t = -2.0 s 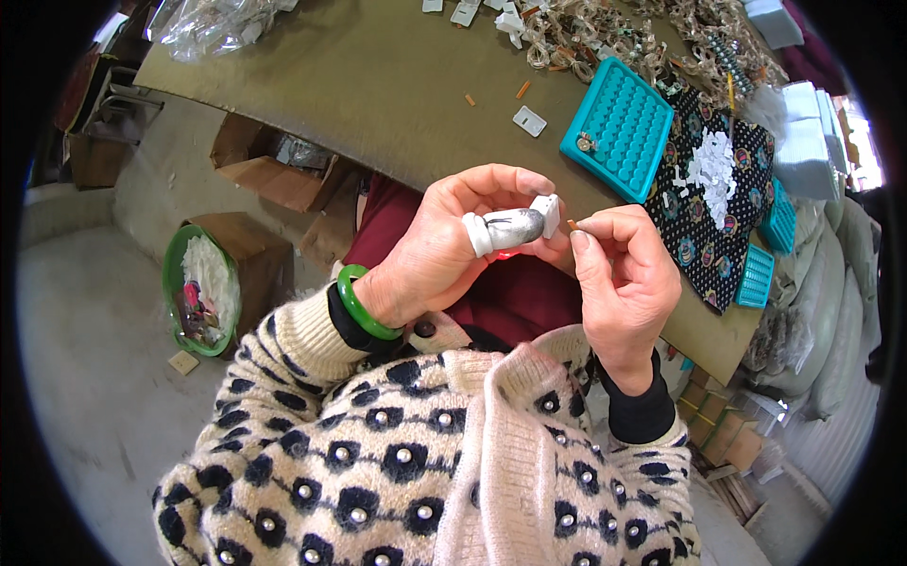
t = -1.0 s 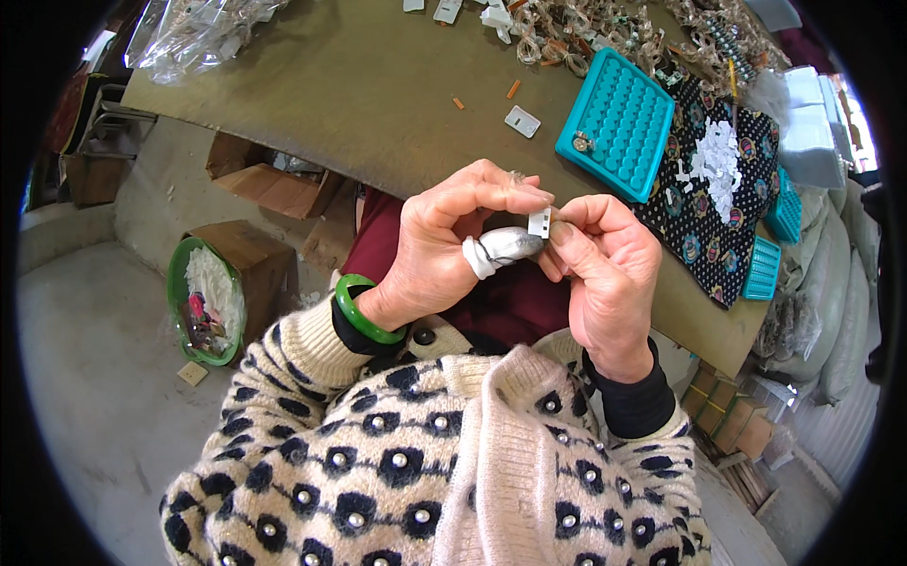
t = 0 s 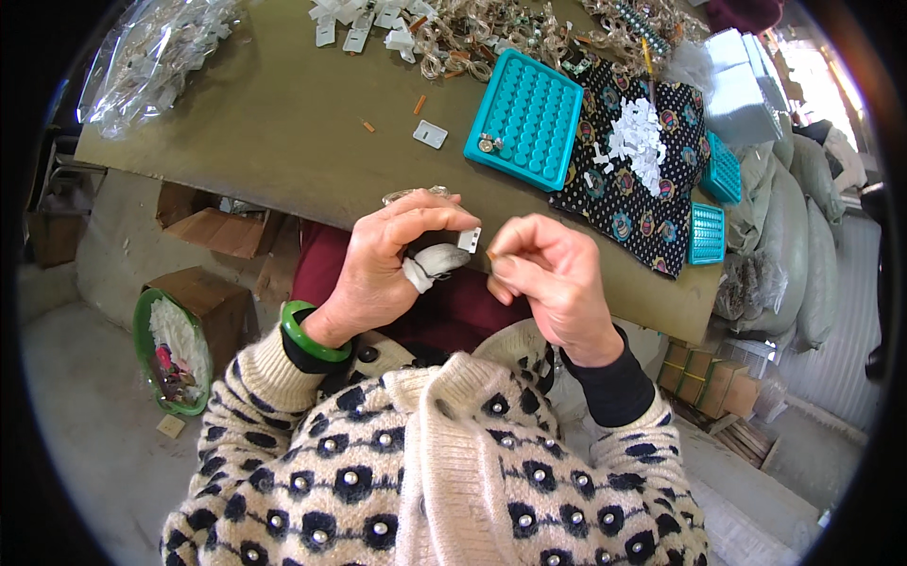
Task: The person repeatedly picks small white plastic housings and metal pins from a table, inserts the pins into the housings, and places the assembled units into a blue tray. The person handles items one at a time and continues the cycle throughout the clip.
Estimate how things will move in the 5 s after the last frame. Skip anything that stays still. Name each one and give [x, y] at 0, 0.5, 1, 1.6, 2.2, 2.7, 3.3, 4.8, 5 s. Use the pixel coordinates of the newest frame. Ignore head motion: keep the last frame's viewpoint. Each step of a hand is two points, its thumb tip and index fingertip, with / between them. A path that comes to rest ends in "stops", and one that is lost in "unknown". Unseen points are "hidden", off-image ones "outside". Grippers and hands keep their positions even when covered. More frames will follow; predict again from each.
white plastic housing with wire: [469, 239] [459, 220] [450, 216] [460, 230] [454, 232] [455, 236] [451, 227] hidden [365, 149]
small white plastic tab: hidden hidden [597, 151] [511, 226] [476, 223] [469, 222] hidden hidden hidden
left hand: [456, 249]/[467, 222] [449, 236]/[459, 205] [428, 215]/[453, 185] [435, 224]/[463, 202] [428, 223]/[457, 203] [434, 223]/[458, 208] [430, 213]/[451, 199] [382, 123]/[415, 101] [410, 144]/[422, 130]
right hand: [496, 258]/[496, 251] [626, 203]/[626, 198] [591, 179]/[590, 167] [512, 227]/[522, 220] [475, 224]/[482, 220] [476, 229]/[481, 217] [476, 220]/[471, 216] [495, 105]/[478, 117] [491, 124]/[483, 98]

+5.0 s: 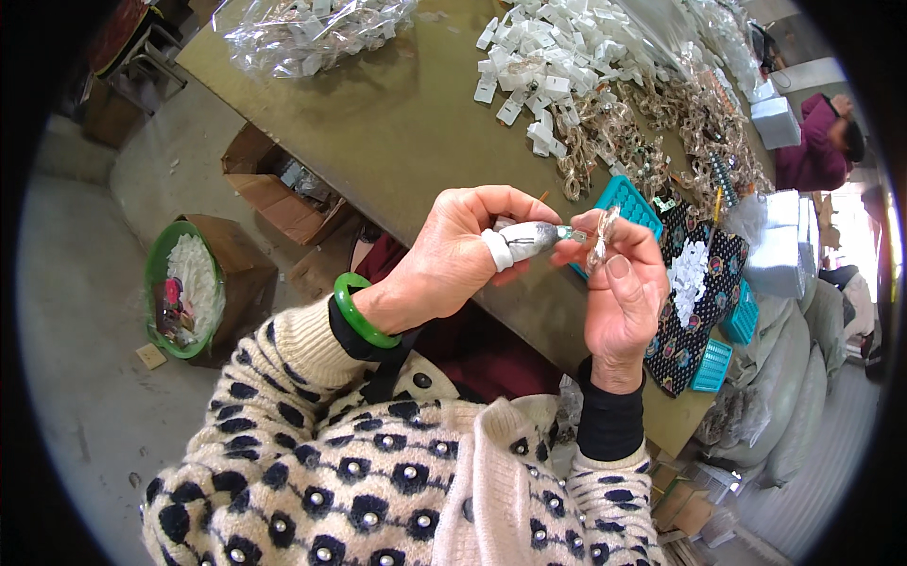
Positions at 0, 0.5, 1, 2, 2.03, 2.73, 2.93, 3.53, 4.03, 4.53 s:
white plastic housing with wire: [503, 224] [501, 237] [498, 250] hidden hidden hidden hidden hidden hidden hidden
white hinged plastic housing: hidden hidden hidden hidden hidden hidden hidden hidden [484, 130] [513, 105]
coiled wire with small circuit board: [601, 238] [573, 278] [560, 265] [577, 288] [577, 289] [573, 316] [568, 309] [564, 305] [541, 322] [575, 282]
left hand: [543, 239]/[551, 229] [539, 264]/[559, 247] [527, 268]/[535, 255] [529, 258]/[533, 262] [529, 258]/[533, 263] [551, 315]/[536, 309] [541, 304]/[532, 308] [512, 163]/[513, 156] [482, 123]/[479, 113] [488, 120]/[488, 119]
right hand: [615, 257]/[610, 228] [586, 266]/[592, 263] [585, 282]/[583, 274] [546, 275]/[558, 266] [544, 278]/[555, 269] [568, 320]/[572, 323] [560, 318]/[578, 305] [565, 303]/[573, 292] [538, 306]/[539, 296] [589, 256]/[589, 243]

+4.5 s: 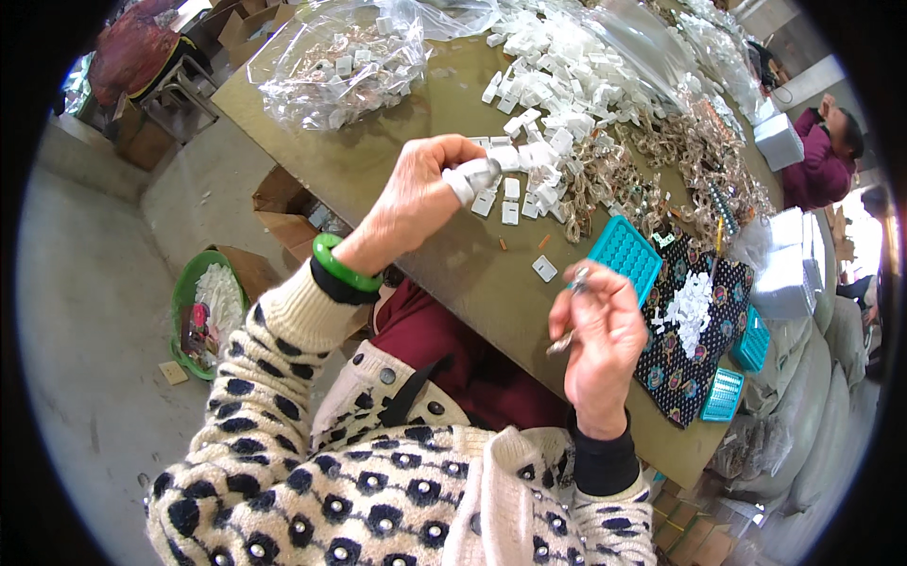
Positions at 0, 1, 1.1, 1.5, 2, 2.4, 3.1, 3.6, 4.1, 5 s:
white plastic housing with wire: hidden [502, 314] [505, 310] [516, 296] [516, 301] hidden hidden hidden hidden hidden
white hinged plastic housing: [513, 157] [545, 281] [544, 283] [552, 290] [555, 294] [548, 286] [525, 284] [520, 292] [531, 322] [536, 305]
coiled wire with small circuit board: [570, 314] [556, 340] [557, 342] [565, 373] [550, 371] [535, 364] [511, 353] [510, 363] [509, 373] [510, 361]
left hand: [491, 171]/[492, 170] [516, 289]/[541, 272] [517, 291]/[540, 273] [531, 309]/[543, 281] [539, 319]/[544, 289] [543, 310]/[539, 288] [510, 290]/[518, 292] [528, 305]/[524, 269] [511, 331]/[522, 314] [536, 319]/[532, 312]
right hand: [581, 290]/[582, 279] [566, 313]/[573, 304] [565, 313]/[572, 304] [574, 320]/[577, 316] [562, 324]/[561, 316] [557, 324]/[559, 315] [544, 319]/[552, 315] [537, 314]/[545, 310] [598, 325]/[608, 316] [589, 291]/[588, 283]

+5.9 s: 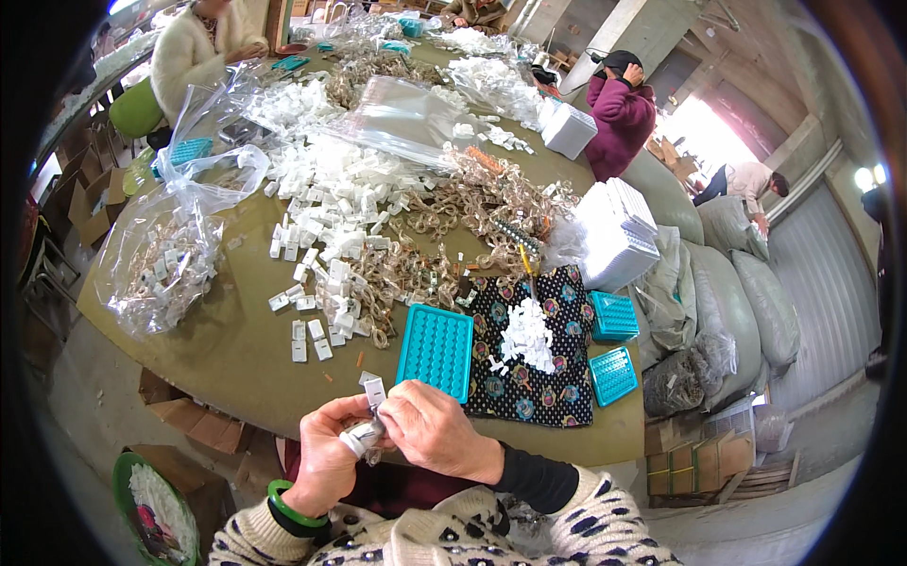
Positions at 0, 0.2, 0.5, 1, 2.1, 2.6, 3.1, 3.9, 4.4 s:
white plastic housing with wire: hidden hidden hidden hidden [364, 434] [365, 435] hidden hidden [375, 451]
white hinged plastic housing: [376, 398] [379, 401] [384, 399] [385, 399] [377, 390] [377, 388] [383, 400] [396, 410] [398, 414]
coiled wire with small circuit board: [373, 454] [373, 456] [374, 458] [374, 462] [389, 446] [384, 445] [390, 460] [394, 465] [397, 469]
silver button cell: [402, 394] [400, 398] [397, 403] [384, 413] [381, 400] [382, 399] hidden hidden hidden
silver button cell: hidden hidden hidden hidden [433, 374] [417, 388] [385, 408] hidden hidden
left hand: [378, 424]/[376, 403] [384, 423]/[379, 401] [383, 418]/[385, 398] [385, 422]/[382, 399] [363, 406]/[374, 387] [363, 406]/[374, 385] [368, 420]/[376, 402] [383, 429]/[386, 414] [373, 427]/[385, 414]
right hand: [391, 416]/[391, 410] [392, 424]/[393, 416] [414, 408]/[401, 400] [400, 413]/[394, 409] [441, 376]/[435, 363] [424, 387]/[422, 382] [396, 408]/[393, 402] [398, 418]/[390, 374] [408, 405]/[407, 390]

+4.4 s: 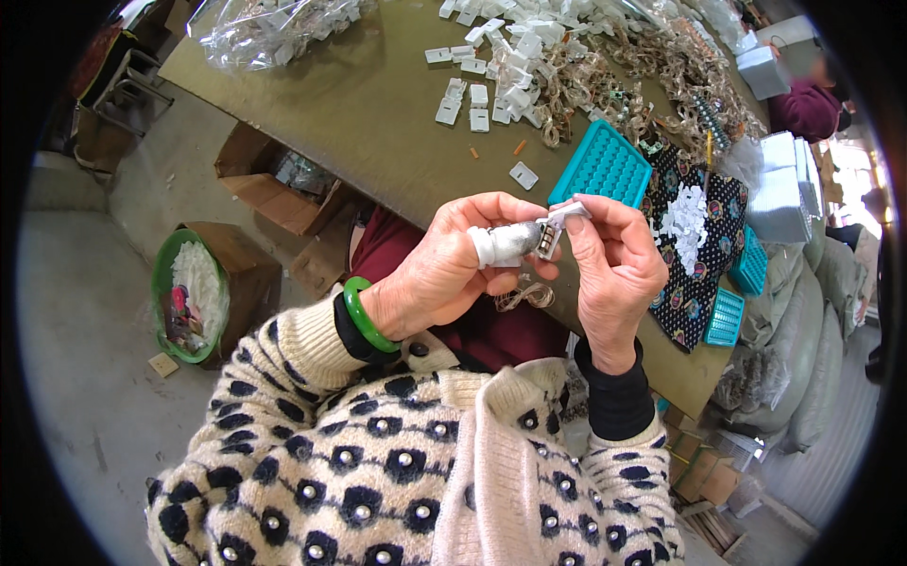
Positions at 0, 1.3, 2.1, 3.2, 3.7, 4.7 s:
white plastic housing with wire: [507, 260] hidden hidden hidden [484, 257] hidden
white hinged plastic housing: [557, 225] [508, 238] [543, 248] [519, 234] [520, 229] [539, 247]
coiled wire with small circuit board: [524, 294] hidden [544, 285] hidden hidden hidden
small white plastic tab: hidden hidden [649, 240] hidden [537, 230] [550, 244]
left hand: [524, 226]/[539, 218] [497, 215]/[503, 221] [522, 236]/[531, 222] [505, 214]/[518, 209] [496, 213]/[518, 206] [526, 234]/[535, 226]
right hand: [571, 220]/[578, 202] [506, 250]/[525, 209] [647, 246]/[658, 240] [540, 234]/[548, 234] [542, 227]/[549, 227] [558, 248]/[566, 245]

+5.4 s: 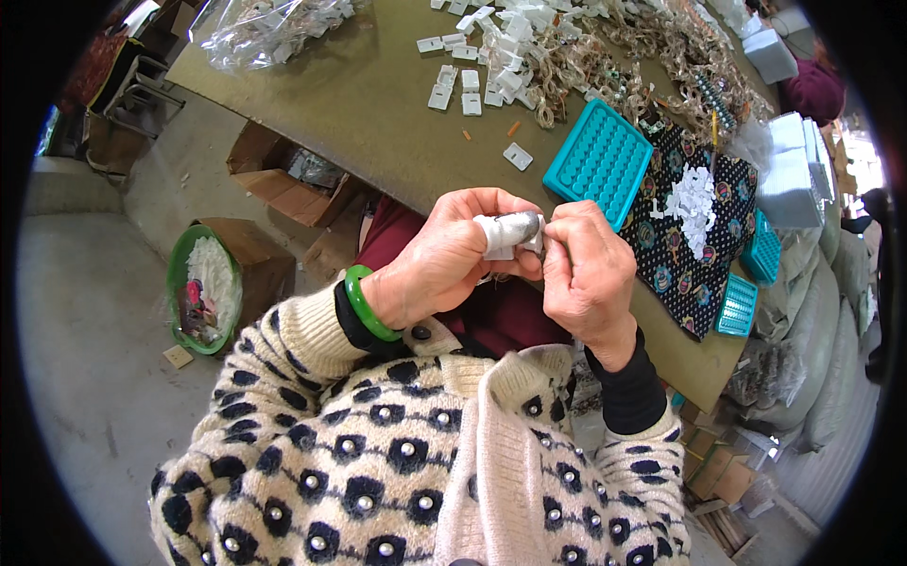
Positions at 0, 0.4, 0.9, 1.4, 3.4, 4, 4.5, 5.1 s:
white hinged plastic housing: [536, 235] [493, 194] hidden hidden hidden hidden hidden hidden
coiled wire with small circuit board: hidden hidden hidden hidden [553, 179] [536, 196] [521, 214] [528, 240]
left hand: [524, 224]/[534, 216] [508, 180]/[497, 175] outside [471, 61]/[490, 47] [520, 195]/[516, 166] [477, 169]/[491, 180] [475, 169]/[496, 202] [438, 95]/[434, 80]
right hand: [553, 238]/[555, 233] [547, 243]/[549, 235] [542, 251]/[542, 244] [521, 249]/[521, 242] [551, 186]/[553, 164] [520, 203]/[523, 195] [535, 223]/[540, 218] [530, 216]/[530, 206]

